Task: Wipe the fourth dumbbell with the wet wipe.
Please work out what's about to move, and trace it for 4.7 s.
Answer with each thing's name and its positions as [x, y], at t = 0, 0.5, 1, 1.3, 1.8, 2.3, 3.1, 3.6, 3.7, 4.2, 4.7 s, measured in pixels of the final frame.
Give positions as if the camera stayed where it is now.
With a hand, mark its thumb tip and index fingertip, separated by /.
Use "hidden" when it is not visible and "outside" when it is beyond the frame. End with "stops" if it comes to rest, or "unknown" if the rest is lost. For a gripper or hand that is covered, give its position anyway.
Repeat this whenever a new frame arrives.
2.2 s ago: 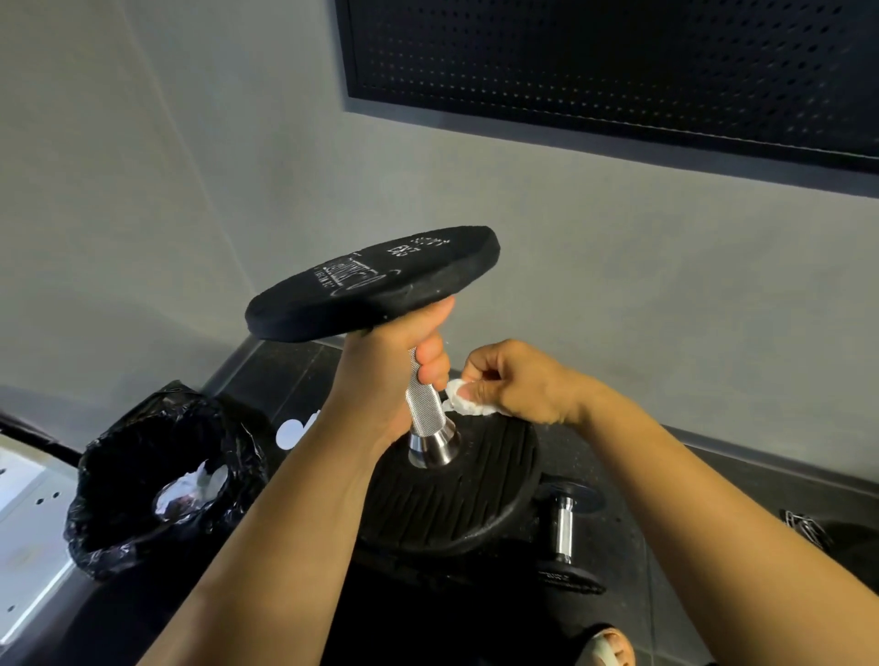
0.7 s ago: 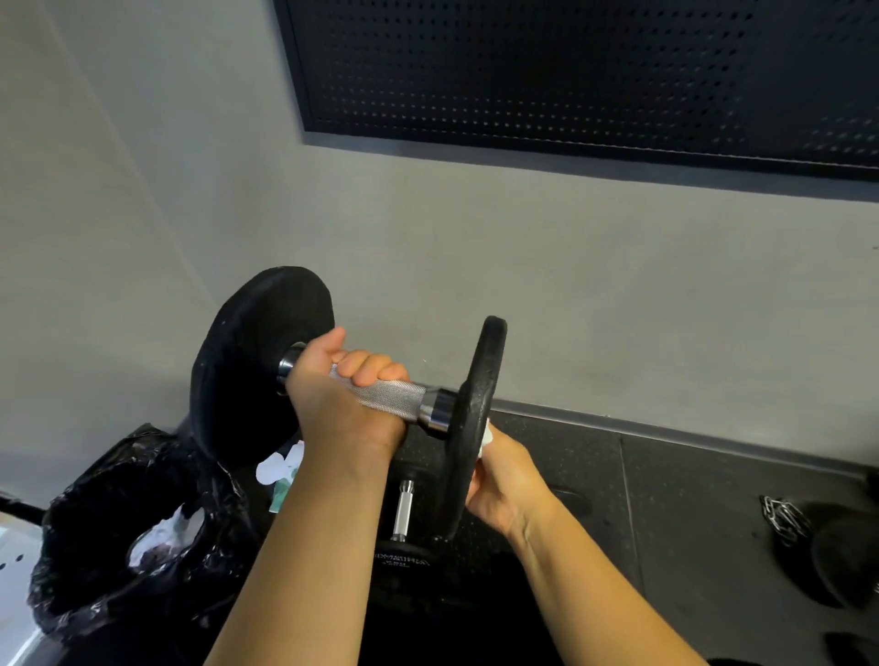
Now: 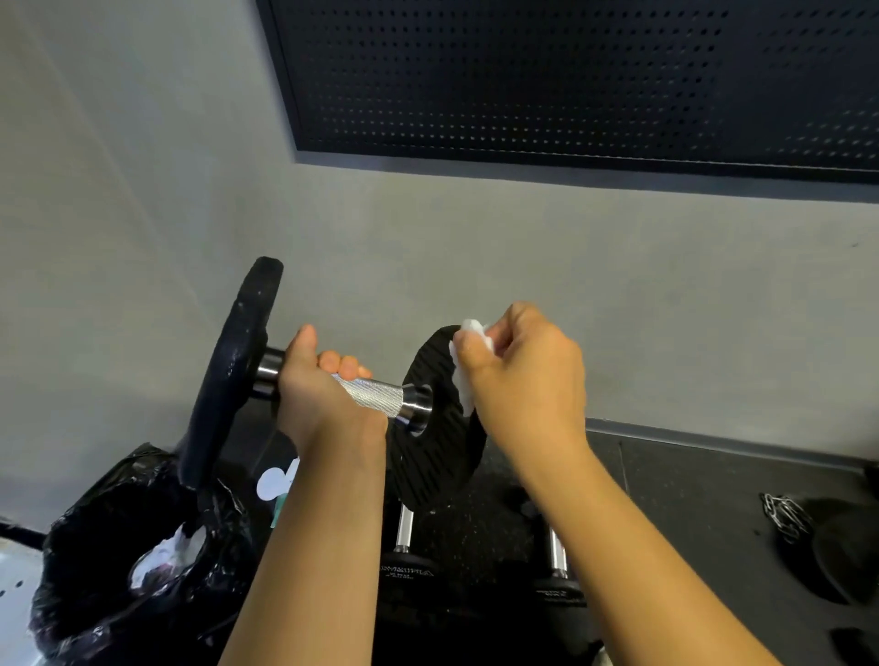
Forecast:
black dumbbell with chrome handle: [343, 390] [349, 398] [354, 405] [356, 410] [352, 420] [365, 419] [381, 426] [396, 429] [397, 426] [386, 399] [394, 415]
white wet wipe: [468, 354] [479, 412] [478, 444] [489, 441] [474, 427] [497, 395] [510, 406] [515, 349] [514, 374] [504, 457] [517, 434]
right hand: [468, 320]/[490, 354] [462, 415]/[481, 442] [483, 431]/[485, 465] [499, 416]/[507, 458] [473, 403]/[488, 442] [509, 366]/[519, 409] [513, 381]/[526, 417] [514, 324]/[529, 368] [516, 352]/[527, 390] [499, 436]/[512, 469] [522, 330]/[528, 370]

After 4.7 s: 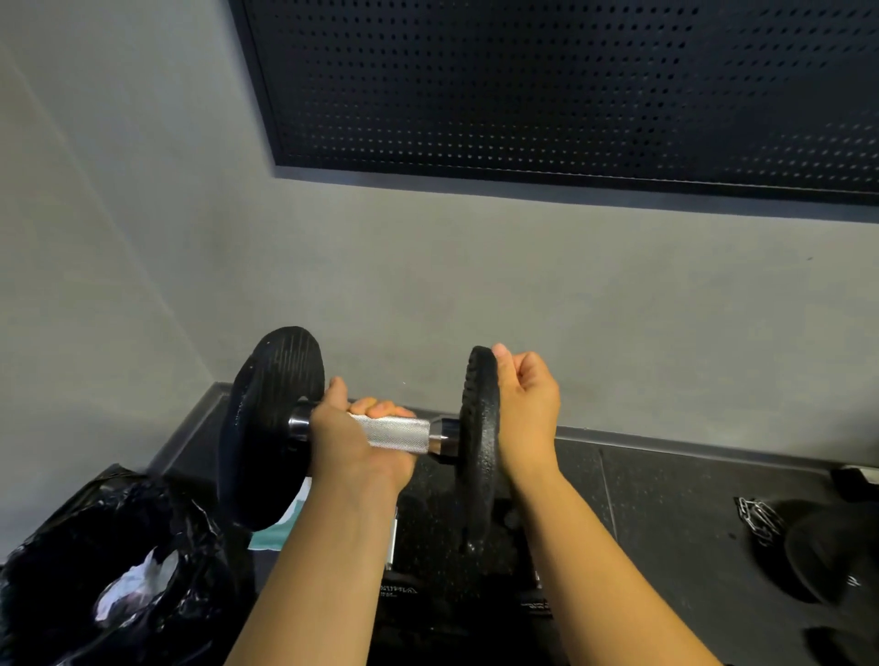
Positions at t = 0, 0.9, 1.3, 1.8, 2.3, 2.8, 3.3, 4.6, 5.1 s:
black dumbbell with chrome handle: [372, 430] [375, 411] [408, 451] [437, 479] [443, 468] [444, 462] [456, 482] [458, 479] [437, 470]
white wet wipe: [495, 445] [515, 409] [446, 366] [455, 389] [467, 380] [481, 361] hidden hidden [483, 376]
left hand: [344, 371]/[353, 415] [380, 352]/[355, 382] [431, 393]/[414, 405] [479, 440]/[467, 425] [487, 425]/[489, 420] [474, 431]/[466, 423] [498, 451]/[485, 437] [508, 465]/[475, 450] [478, 431]/[468, 425]
right hand: [499, 343]/[505, 382] [512, 390]/[525, 419] [459, 361]/[476, 369] [450, 394]/[450, 384] [471, 383]/[475, 362] [483, 363]/[497, 331] [454, 410]/[473, 402] [457, 403]/[468, 388] [481, 381]/[488, 351]

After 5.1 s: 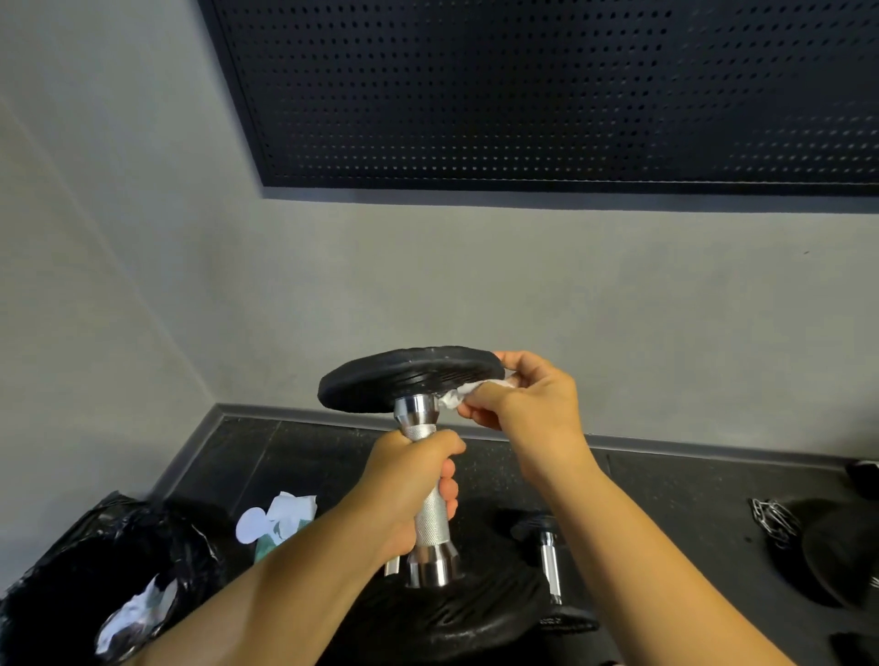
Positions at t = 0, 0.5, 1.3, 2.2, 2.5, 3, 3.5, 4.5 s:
black dumbbell with chrome handle: [426, 490] [416, 498] [355, 499] [380, 502] [374, 503] [368, 517] [361, 523] [370, 539]
white wet wipe: [470, 391] [500, 375] [385, 399] [444, 393] [475, 419] [436, 409] [446, 387] [330, 387]
left hand: [467, 448]/[456, 442] [453, 457]/[438, 453] [404, 466]/[406, 461] [429, 472]/[424, 452] [412, 465]/[407, 461] [404, 470]/[399, 474] [397, 476]/[388, 486] [407, 485]/[401, 507]
right hand: [467, 397]/[474, 366] [499, 378]/[505, 372] [393, 397]/[388, 389] [440, 393]/[440, 399] [469, 411]/[480, 433] [426, 401]/[446, 421] [437, 375]/[456, 393] [326, 383]/[351, 395]

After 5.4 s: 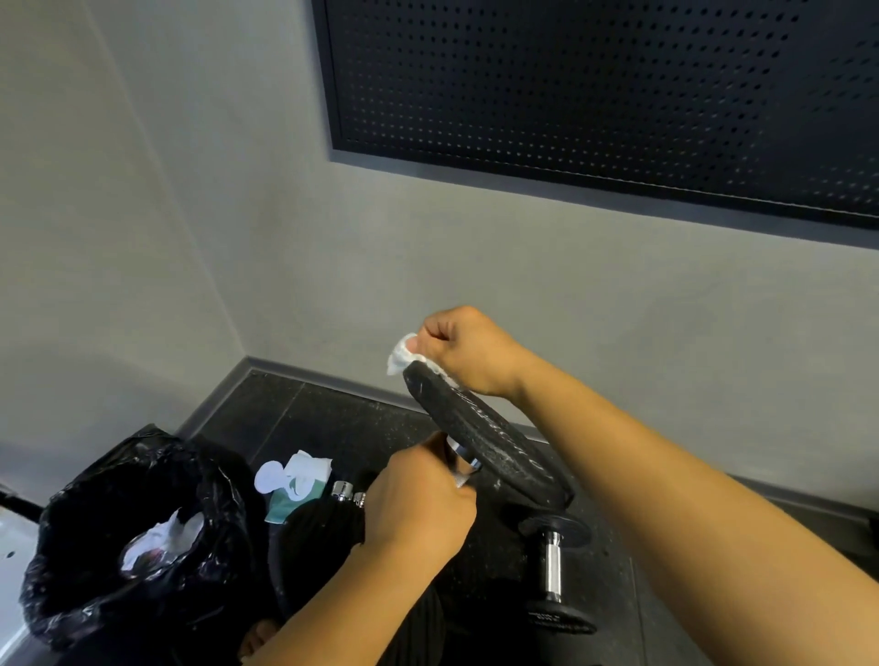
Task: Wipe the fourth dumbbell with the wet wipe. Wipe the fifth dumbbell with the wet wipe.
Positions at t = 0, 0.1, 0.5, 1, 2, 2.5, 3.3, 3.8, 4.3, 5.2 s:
black dumbbell with chrome handle: [419, 508] [418, 505] [400, 489] [386, 486] [379, 488] [384, 493] [431, 507] [469, 520] [482, 539] [471, 566]
white wet wipe: [408, 356] [441, 366] [504, 409] [494, 434] [445, 405] [516, 431] [475, 497] hidden hidden hidden
left hand: [463, 467]/[459, 485] [462, 463]/[457, 481] [436, 445]/[435, 457] [420, 447]/[416, 459] [410, 447]/[407, 457] [416, 457]/[409, 460] [478, 479]/[472, 475] [478, 476]/[487, 486] [490, 504]/[495, 505] [482, 540]/[480, 540]
right hand: [404, 339]/[440, 358] [433, 353]/[462, 369] [502, 396]/[517, 418] [505, 403]/[499, 456] [434, 422]/[444, 392] [506, 418]/[509, 445] [473, 467]/[452, 468] [483, 496]/[466, 489] [491, 517]/[480, 513] [476, 540]/[469, 530]

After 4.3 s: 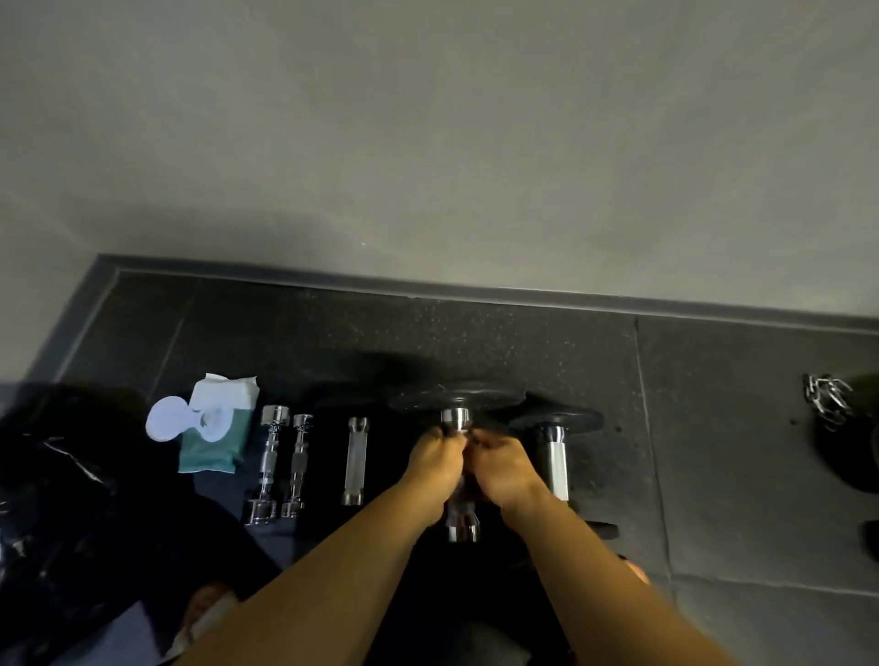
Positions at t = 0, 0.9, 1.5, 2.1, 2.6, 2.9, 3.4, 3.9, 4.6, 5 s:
black dumbbell with chrome handle: [556, 467] [556, 467] [557, 457] [568, 464] [588, 463] [583, 465] outside hidden hidden hidden
white wet wipe: hidden hidden [526, 446] hidden hidden hidden hidden outside hidden hidden
left hand: [462, 435]/[471, 437] [463, 452]/[462, 449] [478, 446]/[461, 435] [549, 478]/[561, 472] [547, 447]/[545, 423] [542, 413]/[551, 403] [293, 418]/[332, 360] [58, 582]/[85, 401] outside/[31, 447] outside/[3, 589]
right hand: [466, 455]/[449, 455] [455, 454]/[445, 446] [523, 457]/[516, 455] [542, 463]/[542, 459] [559, 448]/[559, 447] [544, 428]/[540, 429] [285, 418]/[238, 426] outside unknown

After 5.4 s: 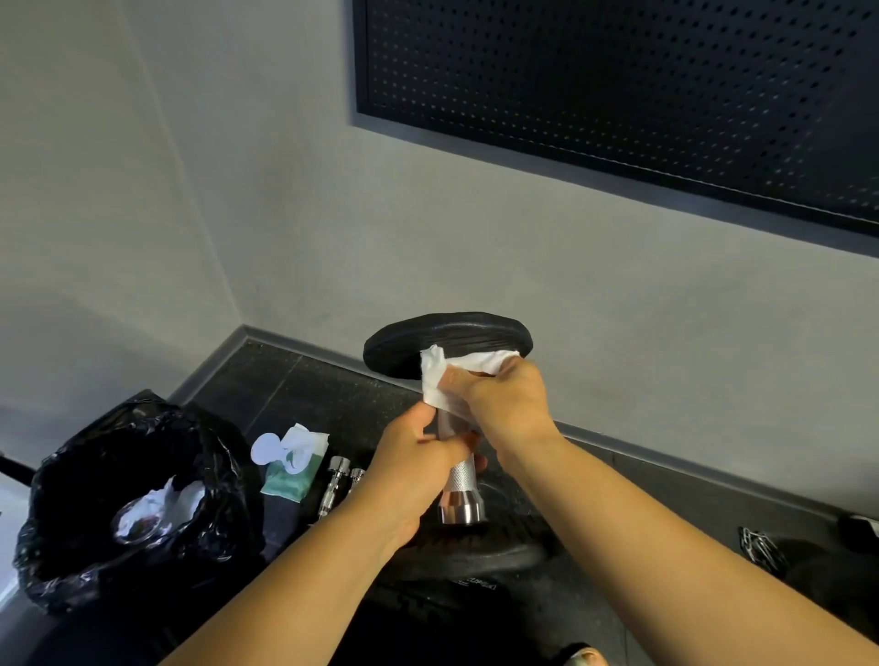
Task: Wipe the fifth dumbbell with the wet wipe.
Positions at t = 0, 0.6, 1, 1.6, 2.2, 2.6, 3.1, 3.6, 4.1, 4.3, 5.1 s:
black dumbbell with chrome handle: [456, 444] [461, 440] [466, 430] [466, 427] [443, 384] [454, 375] [446, 383] [437, 397] [432, 414] [426, 435] [409, 457]
white wet wipe: [450, 373] [443, 380] [457, 369] [455, 360] [468, 436] [462, 426] [452, 437] [455, 451] [444, 468] [473, 448] [404, 437]
left hand: [476, 444]/[480, 406] [481, 439]/[484, 414] [495, 429]/[494, 403] [486, 414]/[489, 389] [465, 371]/[453, 352] [472, 353]/[469, 337] [464, 359]/[459, 344] [456, 369]/[457, 356] [454, 376]/[451, 373] [438, 365]/[441, 382] [411, 363]/[438, 389]
right hand: [437, 371]/[449, 365] [416, 369]/[420, 379] [433, 361]/[417, 359] [425, 352]/[435, 366] [444, 456]/[456, 437] [452, 456]/[430, 425] [448, 470]/[435, 441] [440, 487]/[434, 455] [431, 499]/[433, 473] [456, 466]/[457, 457] [416, 453]/[394, 429]

